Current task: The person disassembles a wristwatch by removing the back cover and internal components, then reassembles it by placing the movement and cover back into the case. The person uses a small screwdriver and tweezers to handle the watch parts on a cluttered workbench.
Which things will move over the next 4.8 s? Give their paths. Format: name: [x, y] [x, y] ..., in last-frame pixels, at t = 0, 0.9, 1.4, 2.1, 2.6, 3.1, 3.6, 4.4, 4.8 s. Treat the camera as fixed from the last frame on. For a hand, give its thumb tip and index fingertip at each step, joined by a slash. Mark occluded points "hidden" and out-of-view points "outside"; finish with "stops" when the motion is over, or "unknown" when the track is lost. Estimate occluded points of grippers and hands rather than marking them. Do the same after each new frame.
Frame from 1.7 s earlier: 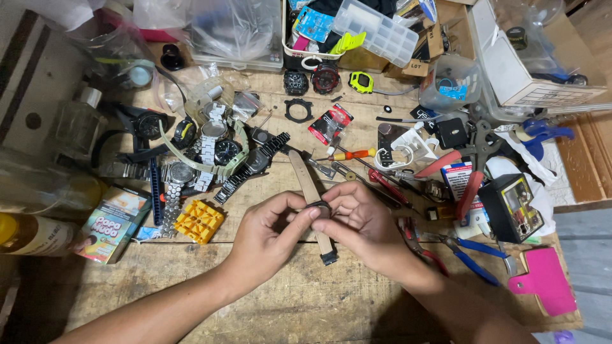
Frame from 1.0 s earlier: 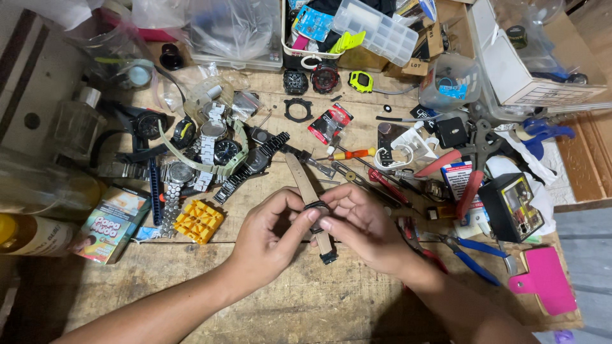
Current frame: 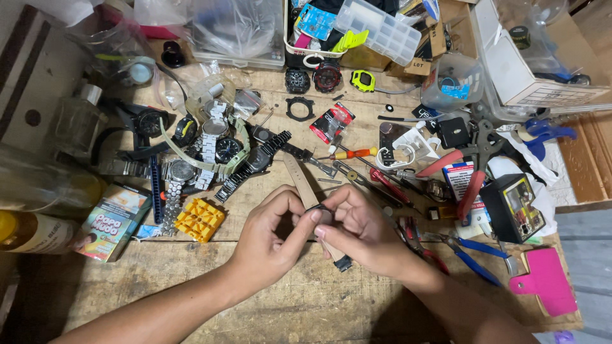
left hand: [317, 215]/[302, 227] [319, 216]/[292, 234] [317, 216]/[315, 222] [316, 217]/[315, 223] [318, 213]/[299, 229] [313, 212]/[311, 218] [315, 210]/[301, 227] [320, 219]/[330, 213] [314, 215]/[332, 205]

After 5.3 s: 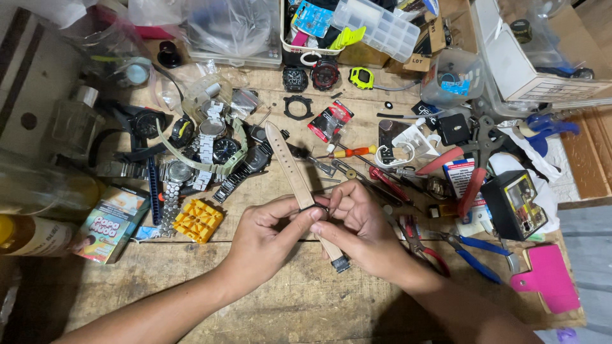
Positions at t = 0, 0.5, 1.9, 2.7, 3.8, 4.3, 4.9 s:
wristwatch with tan-lined leather strap: [315, 214] [313, 210] [285, 186] [286, 187] [286, 188] [294, 195] [306, 208]
metal case opener with brass knob: [354, 176] [354, 176] [354, 176] [354, 176] [354, 176] [356, 167] [333, 205]
left hand: [316, 214]/[329, 204] [313, 212]/[328, 207] [286, 204]/[299, 158] [288, 209]/[300, 163] [287, 202]/[297, 162] [284, 208]/[307, 165] [291, 224]/[318, 174]
right hand: [316, 226]/[334, 209] [319, 222]/[332, 207] [330, 204]/[327, 189] [336, 195]/[335, 185] [375, 180]/[376, 175] [372, 176]/[368, 168] [342, 208]/[336, 210]

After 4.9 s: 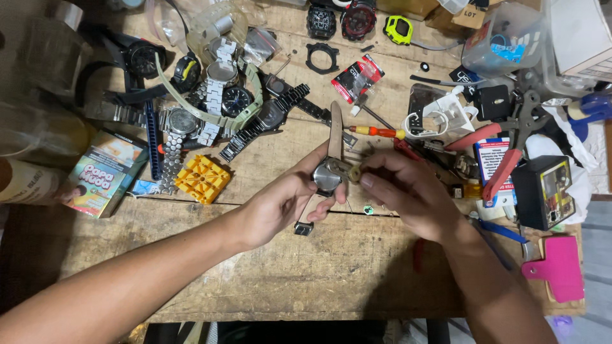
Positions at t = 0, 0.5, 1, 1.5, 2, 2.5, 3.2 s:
wristwatch with tan-lined leather strap: [328, 176] [327, 175] [329, 175] [329, 177] [324, 173] [320, 170] [211, 52]
metal case opener with brass knob: [358, 175] [354, 179] [353, 180] [351, 181] [346, 188] [342, 188] [392, 143]
left hand: [310, 193]/[343, 138] [309, 189]/[346, 140] [308, 178]/[346, 142] [316, 181]/[345, 146] [332, 175]/[345, 171] [327, 171]/[341, 166] [217, 74]/[205, 16]
right hand: [366, 179]/[358, 180] [364, 185]/[355, 187] [361, 184]/[352, 186] [359, 185]/[353, 187] [356, 191]/[352, 189] [350, 191]/[348, 191] [394, 145]/[395, 143]

